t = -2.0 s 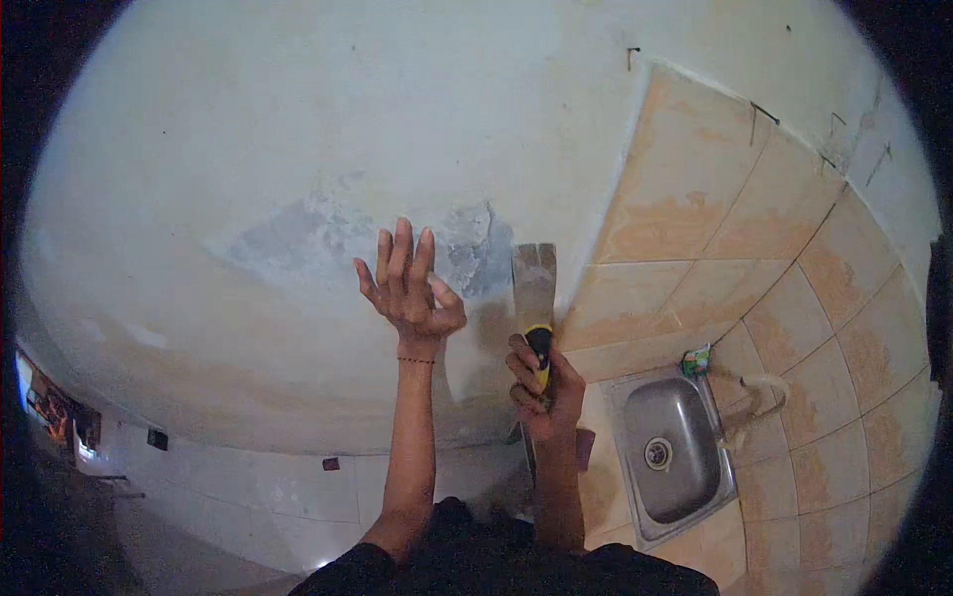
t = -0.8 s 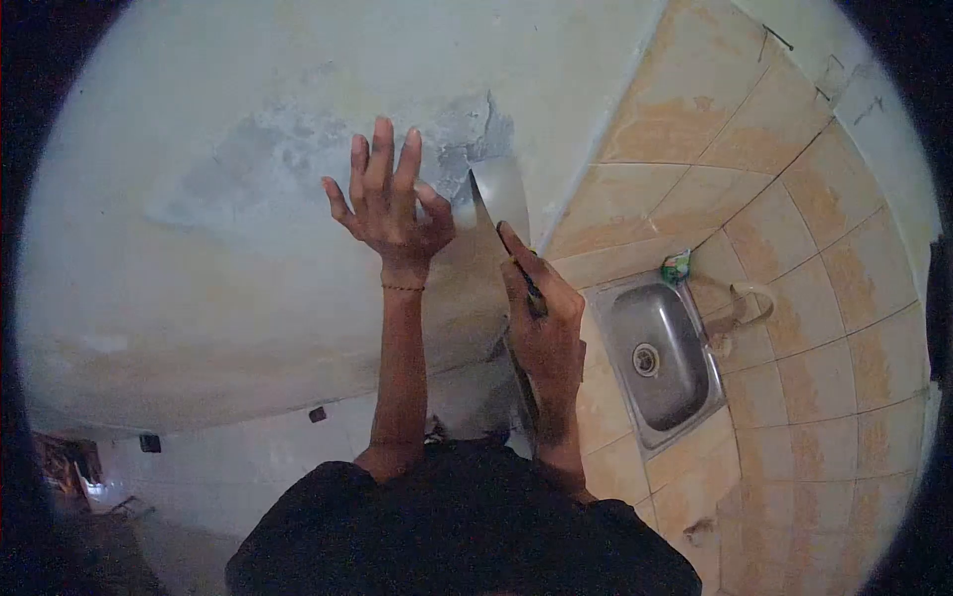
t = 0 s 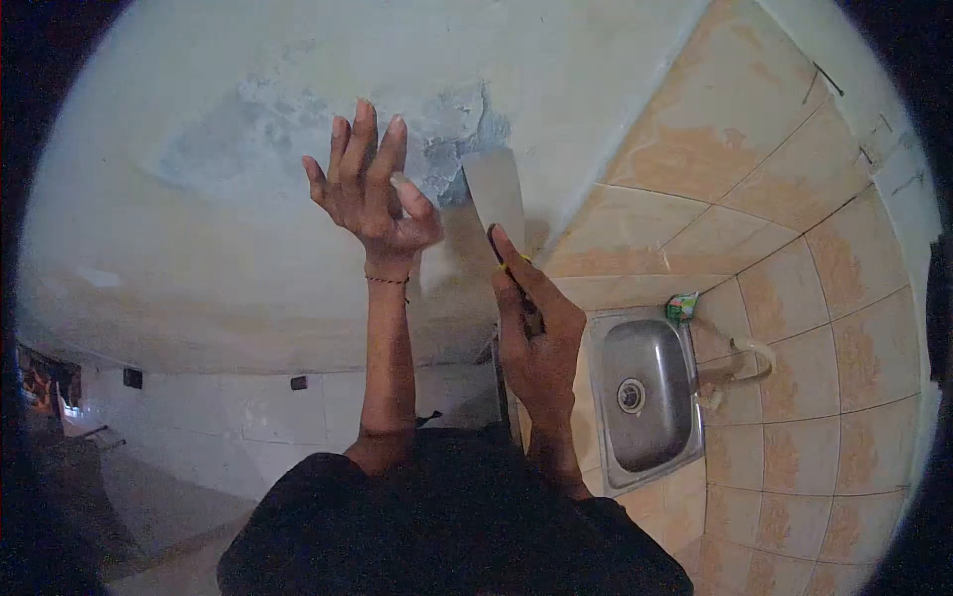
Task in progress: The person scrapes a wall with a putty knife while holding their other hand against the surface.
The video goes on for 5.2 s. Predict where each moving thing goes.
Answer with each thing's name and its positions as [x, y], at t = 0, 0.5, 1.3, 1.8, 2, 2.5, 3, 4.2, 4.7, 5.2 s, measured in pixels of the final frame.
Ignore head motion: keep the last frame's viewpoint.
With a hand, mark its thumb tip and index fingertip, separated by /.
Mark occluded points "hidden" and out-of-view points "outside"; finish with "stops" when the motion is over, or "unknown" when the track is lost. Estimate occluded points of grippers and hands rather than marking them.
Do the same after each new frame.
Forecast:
putty knife with yellow and black handle: [503, 231] [503, 234] [503, 251] [497, 252] [500, 248] [504, 250] [502, 248] [500, 248] [501, 246] [498, 240]
right hand: [502, 279]/[502, 239] [502, 280]/[501, 237] [541, 278]/[516, 235] [536, 280]/[517, 228] [532, 280]/[517, 228] [537, 278]/[516, 233] [535, 275]/[519, 226] [536, 273]/[520, 223] [538, 272]/[519, 221] [530, 269]/[516, 223]

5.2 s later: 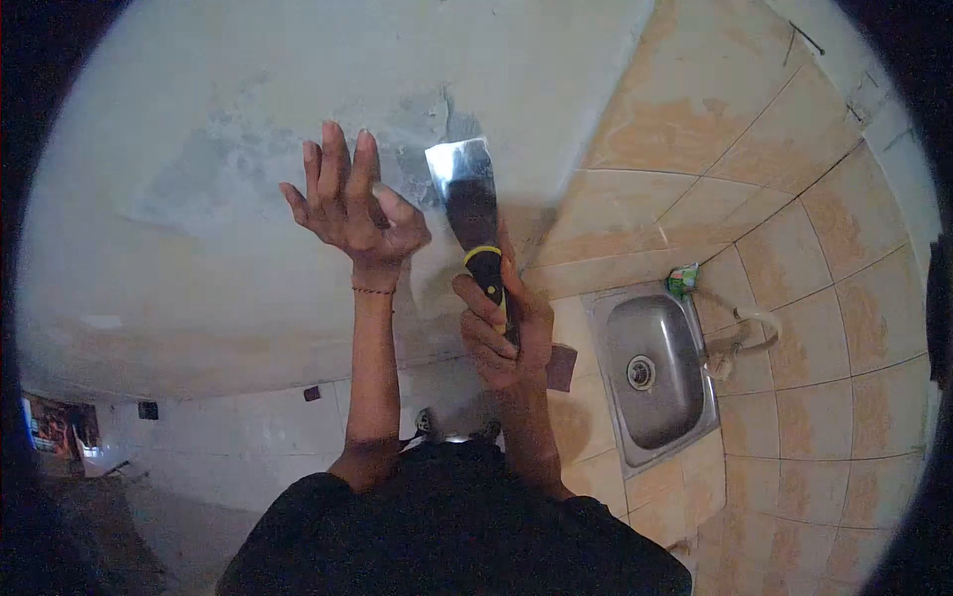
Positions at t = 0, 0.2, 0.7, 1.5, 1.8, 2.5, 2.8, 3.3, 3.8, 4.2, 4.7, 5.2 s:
putty knife with yellow and black handle: [479, 240] [480, 243] [482, 243] [480, 243] [479, 252] [480, 244] [482, 252] [478, 252] [508, 281] [452, 282] [459, 238] [472, 238]
right hand: [514, 266]/[496, 220] [514, 267]/[496, 220] [514, 267]/[495, 221] [514, 271]/[495, 225] [512, 275]/[493, 227] [512, 273]/[493, 228] [512, 274]/[495, 235] [511, 272]/[494, 271] [496, 313]/[515, 259] [452, 316]/[452, 259] [457, 280]/[470, 225] [478, 289]/[480, 227]

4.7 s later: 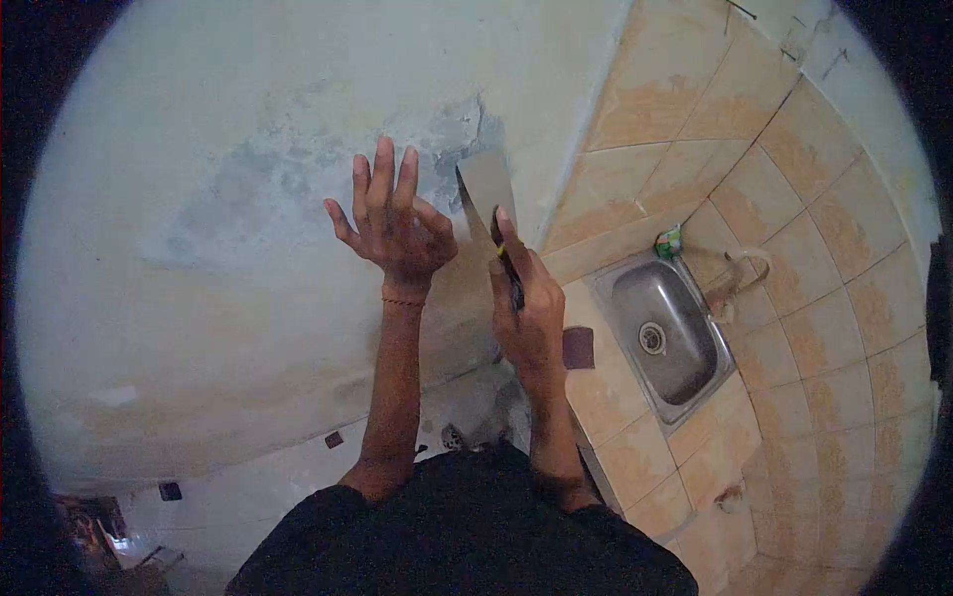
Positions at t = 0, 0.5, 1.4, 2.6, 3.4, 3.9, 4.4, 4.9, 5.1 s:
putty knife with yellow and black handle: [497, 226] [509, 224] [510, 222] [511, 225] [505, 217] [510, 224] [514, 221] [515, 214] [539, 222]
left hand: [419, 197]/[412, 150] [418, 195]/[401, 146] [423, 193]/[406, 144] [423, 197]/[412, 148] [422, 190]/[404, 138] [417, 182]/[397, 127] stops
right hand: [500, 265]/[507, 212] [521, 269]/[516, 212] [515, 257]/[518, 200] [512, 264]/[517, 209] [503, 260]/[506, 206] [508, 256]/[514, 206] [518, 257]/[518, 209] [517, 249]/[519, 199] [545, 256]/[545, 201]

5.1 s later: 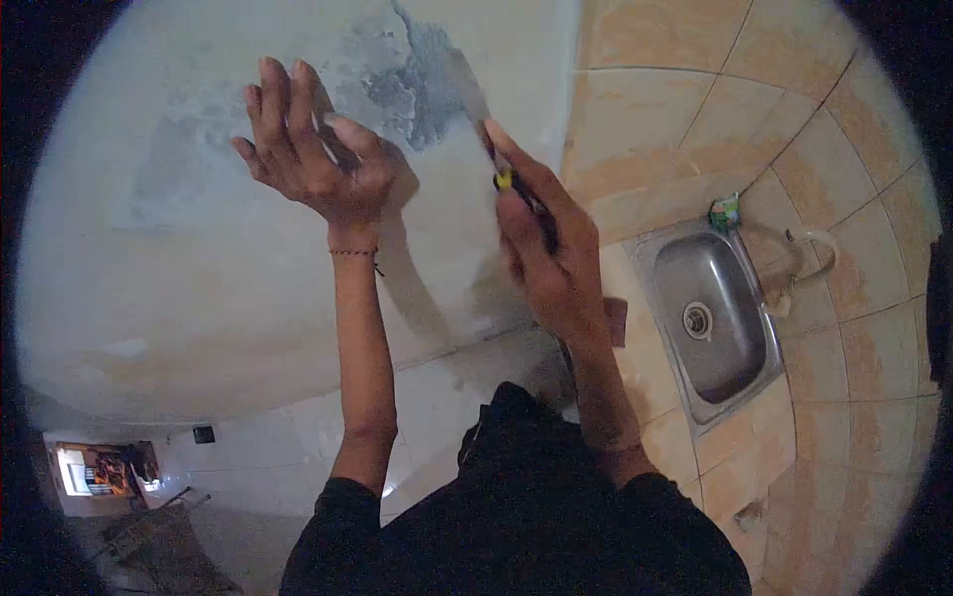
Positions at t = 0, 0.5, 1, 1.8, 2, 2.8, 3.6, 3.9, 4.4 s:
putty knife with yellow and black handle: [494, 152] [484, 179] [489, 162] [485, 163] [490, 168] [487, 155] [464, 166] [470, 153] [475, 143]
right hand: [502, 198]/[506, 124] [527, 191]/[490, 146] [537, 180]/[496, 130] [532, 173]/[520, 203] [532, 179]/[526, 212] [538, 177]/[523, 195] [517, 190]/[492, 199] [533, 172]/[479, 134] [538, 159]/[481, 112]

